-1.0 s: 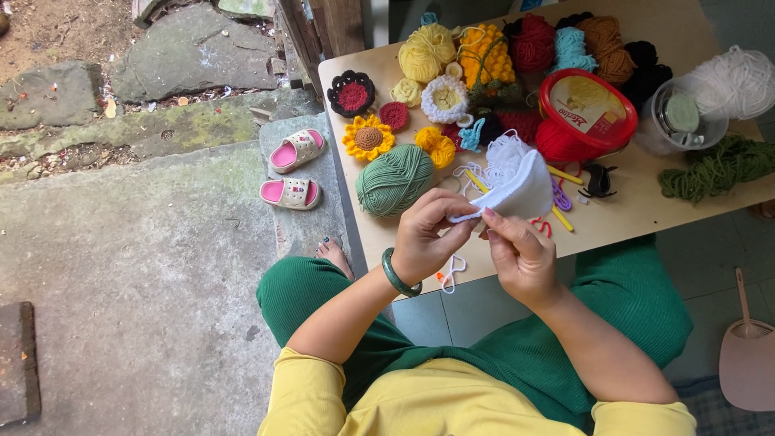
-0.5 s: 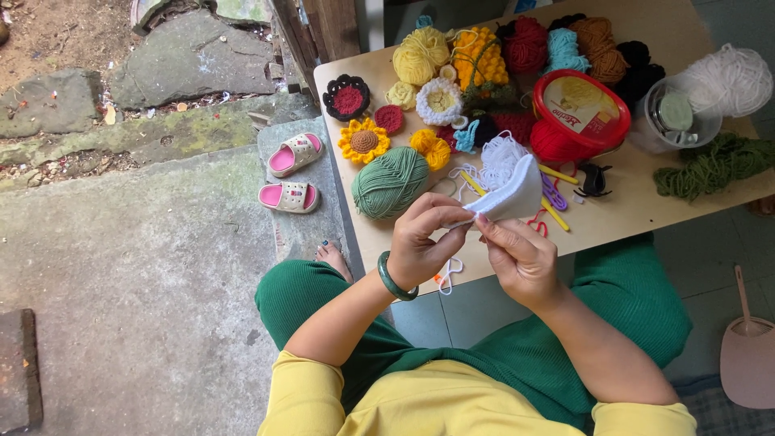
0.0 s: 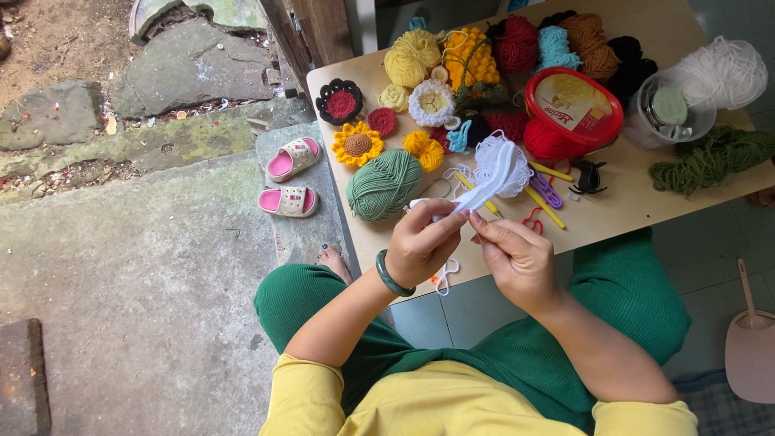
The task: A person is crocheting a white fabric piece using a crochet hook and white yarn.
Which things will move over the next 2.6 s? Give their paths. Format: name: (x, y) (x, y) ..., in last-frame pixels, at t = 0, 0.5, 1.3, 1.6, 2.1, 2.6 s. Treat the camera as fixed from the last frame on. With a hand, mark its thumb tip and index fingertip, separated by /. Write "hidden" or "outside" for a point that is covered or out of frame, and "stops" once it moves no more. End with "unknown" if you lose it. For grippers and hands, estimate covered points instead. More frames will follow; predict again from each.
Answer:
white fabric piece: (484, 188) (502, 188) (495, 190) (476, 181) (492, 209) (516, 209)
left hand: (458, 223)/(470, 220) (458, 222)/(461, 225) (433, 213)/(439, 197) (440, 215)/(435, 200) (455, 221)/(457, 201) (450, 212)/(461, 214)

